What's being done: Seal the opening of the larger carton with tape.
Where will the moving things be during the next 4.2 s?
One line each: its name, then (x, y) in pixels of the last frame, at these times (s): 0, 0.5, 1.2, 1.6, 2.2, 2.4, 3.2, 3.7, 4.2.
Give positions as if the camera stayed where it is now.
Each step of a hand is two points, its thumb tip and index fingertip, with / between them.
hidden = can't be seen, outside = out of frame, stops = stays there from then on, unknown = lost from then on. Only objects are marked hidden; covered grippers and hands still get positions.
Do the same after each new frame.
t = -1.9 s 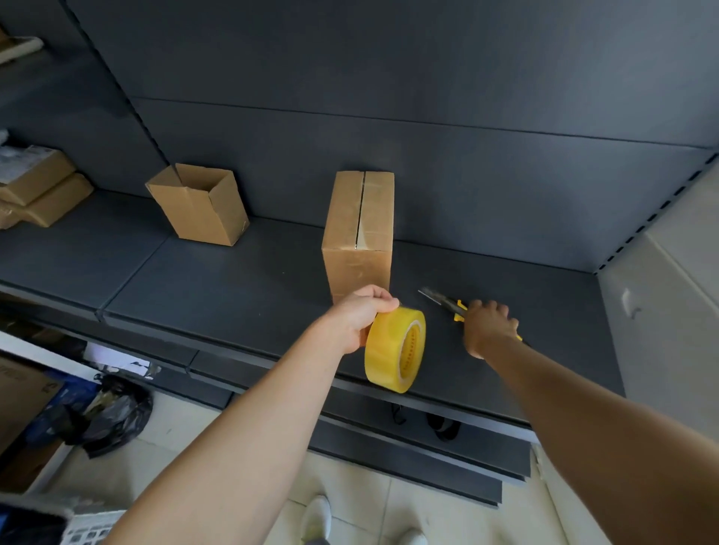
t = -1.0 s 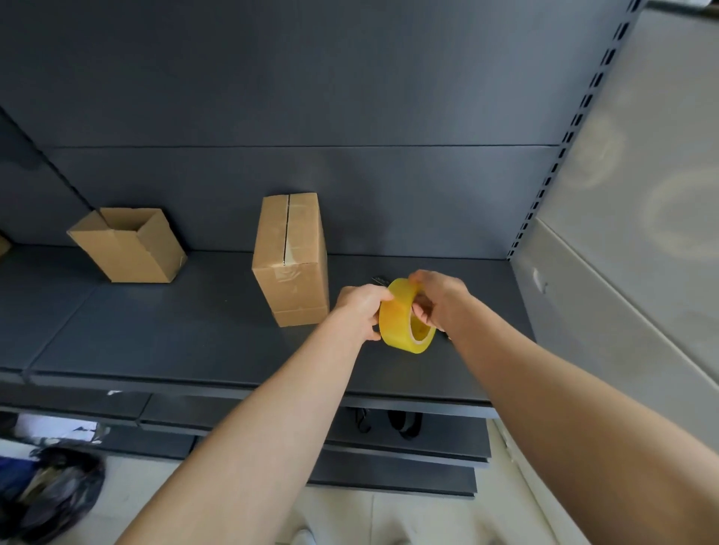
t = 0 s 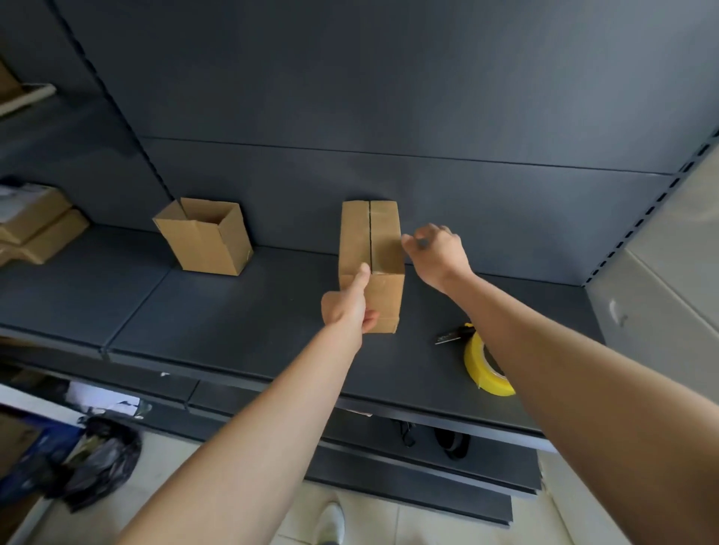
taped brown carton: (372, 264) (360, 263) (364, 262) (362, 265) (365, 274) (368, 279) (316, 267) (184, 281) (166, 262)
left hand: (366, 265)/(363, 295) (328, 261)/(321, 266) (328, 256)/(314, 264) (373, 258)/(315, 258) (334, 257)/(315, 257) (334, 260)/(325, 263) (262, 263)/(252, 271) (131, 322)/(139, 294) (141, 289)/(138, 273)
right hand: (408, 234)/(414, 246) (365, 216)/(391, 192) (357, 226)/(388, 206) (356, 233)/(393, 204) (397, 240)/(405, 246) (400, 240)/(411, 252) (372, 273)/(371, 267) (256, 303)/(238, 295) (214, 289)/(205, 278)

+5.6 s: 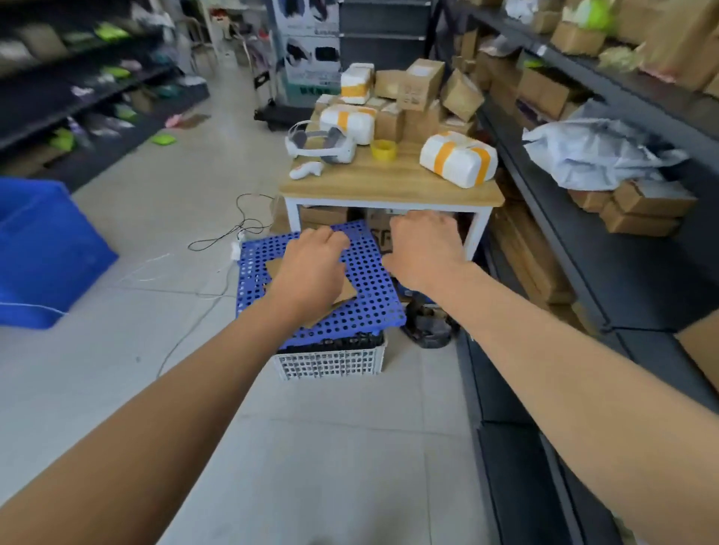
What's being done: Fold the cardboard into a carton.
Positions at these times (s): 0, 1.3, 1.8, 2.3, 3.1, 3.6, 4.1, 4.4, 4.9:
folding cardboard carton with corner stamp: (337, 290) (311, 280) (331, 254) (350, 262) (408, 153) (653, 241) outside outside outside
flat cardboard sheet: hidden (275, 280) (303, 290) (303, 273) (350, 191) (506, 230) outside outside outside
left hand: (338, 257)/(343, 238) (288, 299)/(286, 297) (289, 293)/(284, 288) (306, 293)/(302, 296) (335, 207)/(330, 206) (475, 251)/(480, 249) outside outside outside
right hand: (389, 245)/(397, 235) (337, 285)/(349, 288) (357, 263)/(359, 267) (374, 270)/(378, 275) (439, 181)/(439, 184) (699, 315)/(705, 321) unknown

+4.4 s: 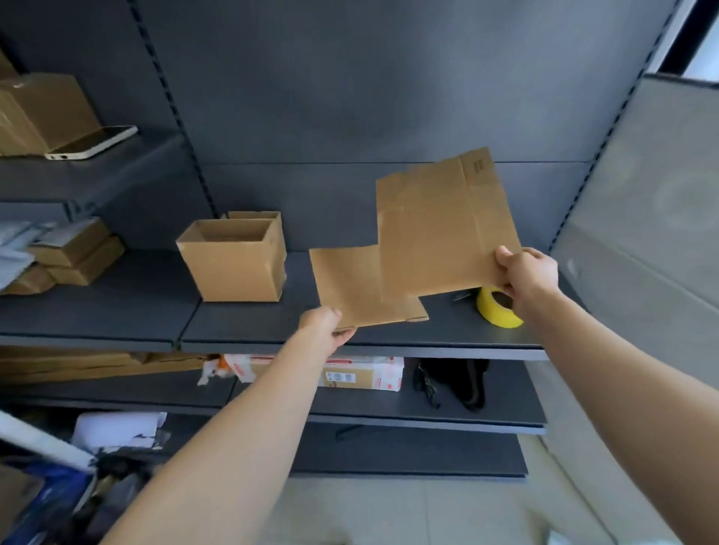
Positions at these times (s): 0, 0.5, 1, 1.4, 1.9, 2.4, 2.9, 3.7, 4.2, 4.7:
folding cardboard carton with corner stamp: (445, 225) (426, 246) (415, 263) (424, 240) (408, 250) (406, 255) (408, 258) (420, 255) (449, 258) (409, 256)
flat cardboard sheet: (359, 288) (354, 272) (349, 281) (375, 257) stops
left hand: (341, 316)/(339, 309) (336, 303)/(334, 298) (321, 295)/(312, 299) (375, 227)/(365, 230) (353, 201)/(336, 211) (363, 201)/(342, 210) (367, 207)/(359, 209) (375, 217)/(383, 214) (406, 225)/(416, 220) (371, 230)/(371, 214)
right hand: (499, 247)/(502, 249) (475, 250)/(478, 251) (461, 252)/(463, 253) (463, 221)/(462, 217) (444, 229)/(445, 228) (437, 216)/(440, 227) (436, 219)/(442, 237) (461, 207)/(465, 219) (501, 217)/(500, 221) (458, 213)/(458, 220)

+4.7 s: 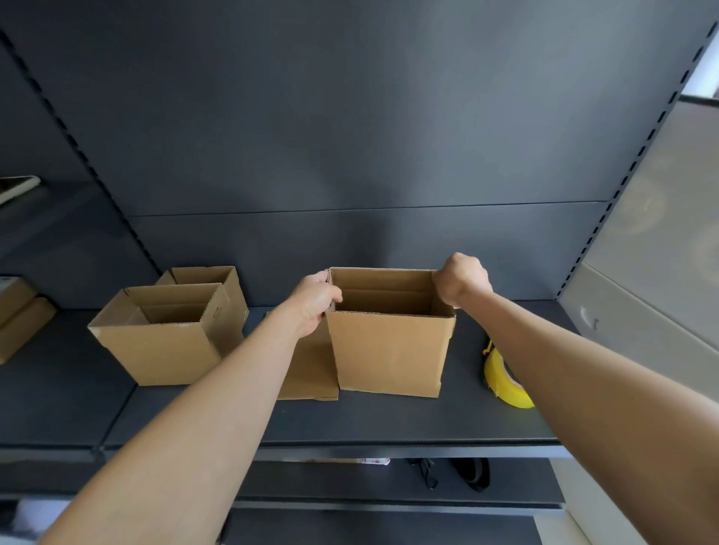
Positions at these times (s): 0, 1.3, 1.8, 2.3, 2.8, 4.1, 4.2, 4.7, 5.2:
left hand: (339, 302)/(341, 276) (342, 283)/(349, 270) (353, 303)/(352, 282) (364, 303)/(361, 281) (358, 287)/(355, 284) (373, 322)/(380, 312) (372, 317)/(379, 310) (375, 320)/(380, 311) (374, 311)/(366, 304)
right hand: (449, 276)/(449, 285) (437, 265)/(444, 289) (434, 266)/(442, 292) (432, 308)/(425, 308) (426, 315)/(423, 285) (440, 307)/(430, 286) (438, 294)/(435, 286) (434, 271)/(436, 281) (437, 257)/(436, 280)

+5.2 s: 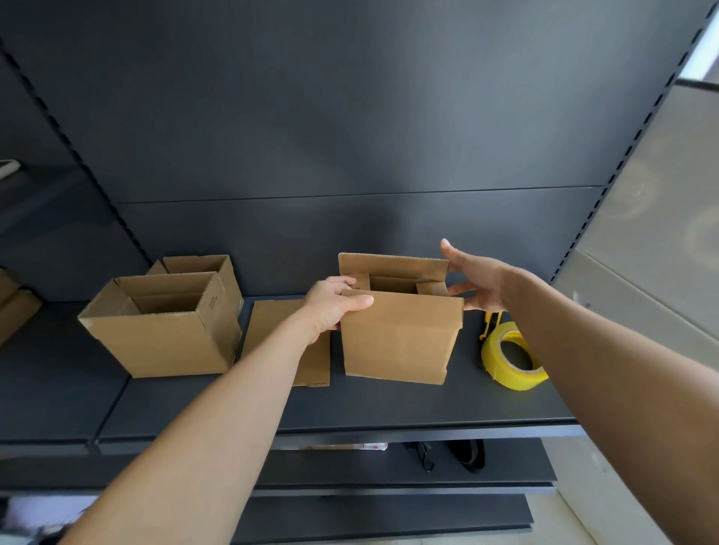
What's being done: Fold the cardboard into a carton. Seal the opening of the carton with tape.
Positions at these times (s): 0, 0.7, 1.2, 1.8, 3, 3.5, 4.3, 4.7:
yellow tape roll: (515, 356) (515, 356) (515, 356) (515, 356) (529, 353) (530, 274) (415, 277) (411, 277)
folding cardboard carton with corner stamp: (398, 320) (398, 330) (399, 331) (401, 329) (405, 331) (403, 332) (398, 338) (398, 338)
left hand: (372, 296)/(364, 290) (369, 303)/(358, 271) (364, 292)/(366, 290) (364, 290)/(366, 289) (366, 292)/(369, 292) (366, 293)/(370, 294) (374, 250)/(379, 280) (374, 270)/(372, 274)
right hand: (436, 242)/(434, 265) (432, 283)/(431, 279) (432, 302)/(424, 283) (429, 299)/(422, 279) (505, 390)/(508, 367) (499, 249)/(506, 252) (382, 252)/(406, 257) (379, 254)/(402, 260)

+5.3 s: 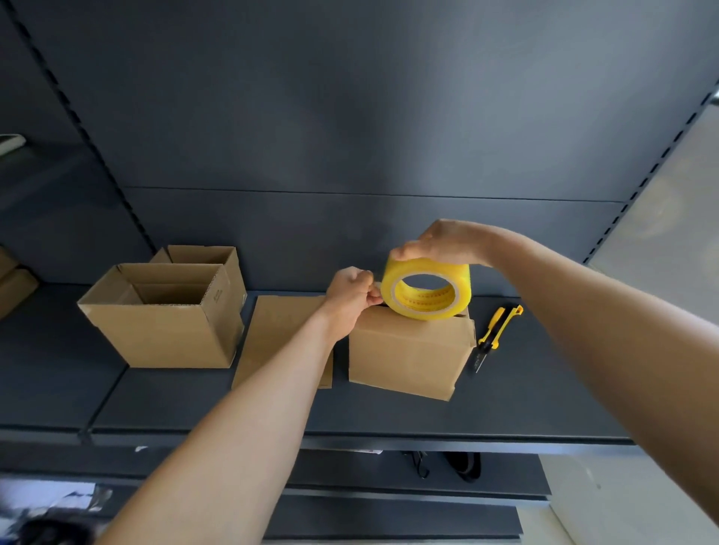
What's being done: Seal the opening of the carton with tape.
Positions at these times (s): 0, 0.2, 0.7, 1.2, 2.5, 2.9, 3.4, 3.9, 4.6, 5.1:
yellow tape roll: (426, 287) (438, 289) (419, 294) (410, 294) (428, 288) (441, 290) (491, 293) (548, 314) (534, 330) (532, 333)
folding cardboard carton with corner stamp: (408, 348) (408, 348) (408, 348) (408, 348) (422, 347) (424, 347) (430, 342) (431, 337) stops
left hand: (367, 276)/(374, 285) (370, 278)/(374, 285) (328, 285)/(331, 293) (346, 295)/(351, 303) (407, 341)/(390, 275) (410, 342)/(392, 278) (412, 341)/(394, 277) (410, 340)/(389, 276) (411, 332)/(386, 278) (380, 288)/(372, 271)
right hand: (387, 250)/(424, 265) (402, 264)/(435, 271) (374, 281)/(386, 266) (376, 275)/(387, 268) (386, 265)/(401, 267) (395, 258)/(421, 262) (440, 266)/(477, 266) (474, 294)/(520, 294) (467, 310)/(497, 308) (464, 311)/(492, 307)

